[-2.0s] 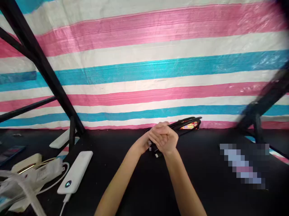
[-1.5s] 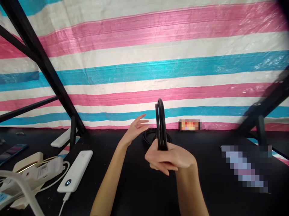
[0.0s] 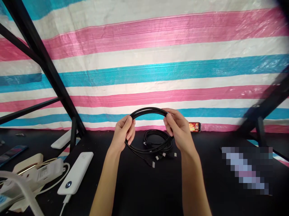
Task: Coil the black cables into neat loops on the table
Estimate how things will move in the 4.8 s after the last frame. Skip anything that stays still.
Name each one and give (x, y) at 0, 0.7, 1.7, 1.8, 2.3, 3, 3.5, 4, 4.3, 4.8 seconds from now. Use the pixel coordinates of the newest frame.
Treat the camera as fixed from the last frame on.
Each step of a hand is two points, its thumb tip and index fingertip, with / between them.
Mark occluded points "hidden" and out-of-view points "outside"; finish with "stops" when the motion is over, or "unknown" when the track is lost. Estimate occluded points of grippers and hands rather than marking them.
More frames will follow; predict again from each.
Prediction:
black cable with silver plugs: (149, 130) (143, 124) (161, 111) (161, 111) (156, 113) (161, 137) (156, 138) stops
left hand: (131, 116)/(136, 125) (121, 112)/(127, 110) (152, 124)/(157, 130) (152, 125)/(156, 129) (155, 126)/(157, 131) (157, 139)/(151, 136) (150, 139)/(144, 138) (140, 131)/(138, 133) (134, 123)/(134, 126) (139, 122)/(140, 134)
right hand: (166, 115)/(161, 109) (160, 117)/(155, 111) (186, 108)/(185, 128) (184, 109)/(184, 128) (173, 110)/(175, 124) (170, 138)/(170, 139) (164, 139)/(165, 136) (166, 133)/(167, 129) (165, 134)/(164, 132) (154, 125)/(151, 127)

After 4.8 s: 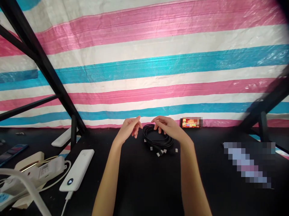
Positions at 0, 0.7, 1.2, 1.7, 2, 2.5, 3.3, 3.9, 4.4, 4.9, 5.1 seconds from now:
left hand: (140, 118)/(141, 130) (146, 135)/(144, 136) (147, 133)/(147, 134) unknown
right hand: (156, 121)/(152, 124) (160, 135)/(162, 133) (163, 133)/(164, 132) (165, 127)/(164, 124) (157, 129)/(155, 126) (167, 135)/(168, 132) (167, 136)/(168, 134) (164, 137)/(168, 130) stops

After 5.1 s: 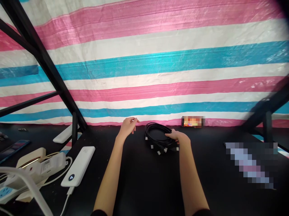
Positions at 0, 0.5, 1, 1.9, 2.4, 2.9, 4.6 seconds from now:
black cable with silver plugs: (160, 134) (160, 134) (160, 134) (160, 134) (155, 135) (135, 140) hidden
bundle of coiled black cables: (160, 139) (160, 138) (161, 138) (161, 138) (155, 139) (135, 144) (117, 147)
left hand: (137, 119)/(140, 123) (146, 137)/(144, 137) (151, 137)/(147, 138) (143, 133)/(140, 134) (146, 130)/(143, 129) (132, 131)/(126, 128) unknown
right hand: (165, 134)/(171, 130) (170, 133)/(173, 132) (170, 133)/(173, 133) (168, 134)/(172, 135) (162, 138)/(165, 138) (142, 141)/(145, 139) (152, 135)/(150, 126)

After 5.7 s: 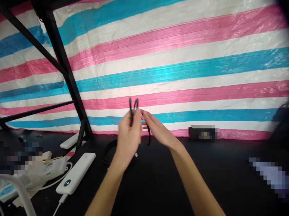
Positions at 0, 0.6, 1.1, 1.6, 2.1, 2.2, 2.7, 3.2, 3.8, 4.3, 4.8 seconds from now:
black cable with silver plugs: (137, 122) (168, 172) (170, 182) (152, 144) (155, 140) (157, 140) (162, 142) (165, 147) (163, 148) (165, 163) (165, 164)
left hand: (141, 110)/(142, 120) (153, 154)/(155, 163) (153, 156)/(154, 156) (120, 136)/(123, 139) (105, 135)/(107, 136) (106, 135)/(108, 135) (109, 136)/(113, 133) (135, 144)/(140, 149) (122, 136)/(125, 139) (136, 146)/(138, 150) (147, 160)/(147, 153)
right hand: (143, 113)/(139, 110) (169, 151)/(161, 143) (172, 148)/(165, 155) (189, 146)/(185, 145) (220, 133)/(211, 134) (220, 134)/(209, 133) (224, 138)/(214, 127) (181, 151)/(178, 149) (194, 144)/(189, 150) (182, 150)/(180, 153) (179, 157)/(177, 151)

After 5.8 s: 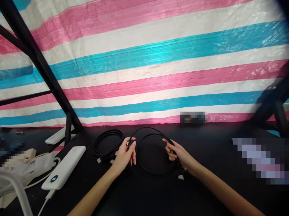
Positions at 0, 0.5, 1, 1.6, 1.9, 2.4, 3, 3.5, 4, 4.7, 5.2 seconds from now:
black cable with silver plugs: (154, 152) (156, 155) (157, 149) (166, 186) (165, 170) (165, 145) (162, 157) (163, 166) (162, 167) (155, 163) (153, 150)
left hand: (136, 141)/(136, 139) (134, 142)/(135, 139) (143, 137)/(143, 136) (156, 156)/(154, 156) (151, 150)/(148, 146) (151, 150)/(150, 151) (147, 150)/(148, 147) (148, 150)/(147, 140) (147, 149)/(147, 139) (141, 143)/(141, 140) (141, 144)/(140, 138)
right hand: (165, 142)/(162, 140) (169, 137)/(166, 140) (172, 139)/(168, 142) (160, 161)/(155, 156) (167, 145)/(160, 143) (177, 136)/(172, 132) (168, 141)/(170, 132) (169, 140)/(164, 138) (168, 145)/(164, 140) (163, 150)/(160, 142) (166, 147)/(164, 143)

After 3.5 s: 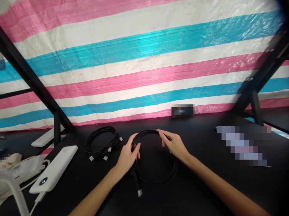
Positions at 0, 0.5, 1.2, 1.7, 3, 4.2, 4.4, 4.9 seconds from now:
black cable with silver plugs: (155, 157) (154, 158) (147, 155) (145, 143) (152, 152) (156, 155) (155, 154) (156, 151)
left hand: (140, 144)/(139, 135) (139, 142)/(139, 134) (133, 137)/(134, 134) (133, 138)/(132, 133) (134, 147)/(137, 134) (149, 166)/(163, 159) (150, 161)/(162, 158) (146, 149)/(145, 140)
right hand: (160, 133)/(155, 131) (159, 137)/(155, 133) (154, 142)/(152, 135) (157, 140)/(156, 135) (160, 138)/(156, 133) (164, 133)/(163, 133) (162, 132)/(166, 136) (159, 135)/(157, 134)

